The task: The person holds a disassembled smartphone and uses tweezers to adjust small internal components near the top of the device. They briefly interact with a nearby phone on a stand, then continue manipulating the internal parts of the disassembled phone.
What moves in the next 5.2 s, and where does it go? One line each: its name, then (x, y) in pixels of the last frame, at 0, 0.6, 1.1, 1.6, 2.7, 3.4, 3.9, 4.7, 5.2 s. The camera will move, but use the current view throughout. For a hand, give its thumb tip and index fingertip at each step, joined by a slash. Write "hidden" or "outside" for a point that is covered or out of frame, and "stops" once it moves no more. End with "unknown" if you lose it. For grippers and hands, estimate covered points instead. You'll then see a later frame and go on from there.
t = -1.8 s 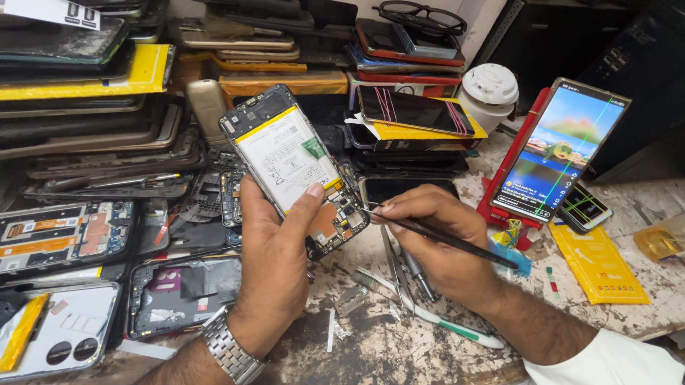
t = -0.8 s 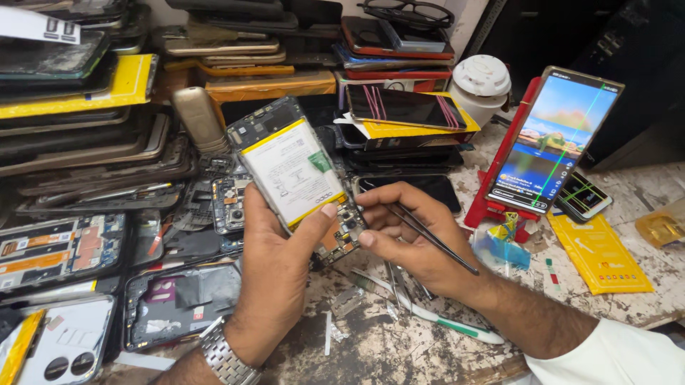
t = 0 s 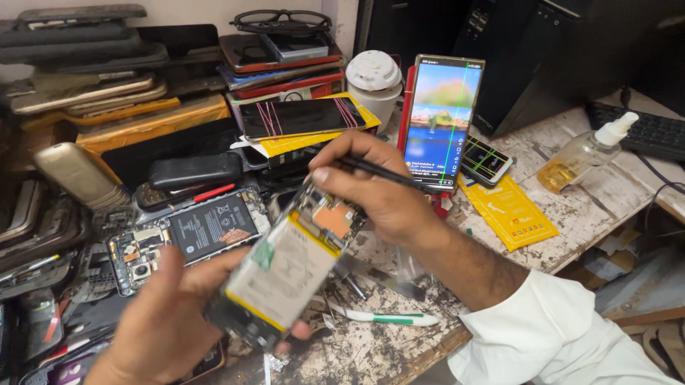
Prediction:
opened Oppo smartphone with yellow-edged battery: (292, 262) (276, 278) (276, 275) (277, 275) (277, 277) stops
metal tweezers: (377, 171) (343, 219) (344, 218) (358, 213) (352, 208) stops
left hand: (162, 245)/(290, 257) (288, 274)/(290, 248) (280, 277)/(284, 244) (285, 276)/(286, 249) stops
right hand: (321, 176)/(320, 165) (294, 215)/(294, 198) stops

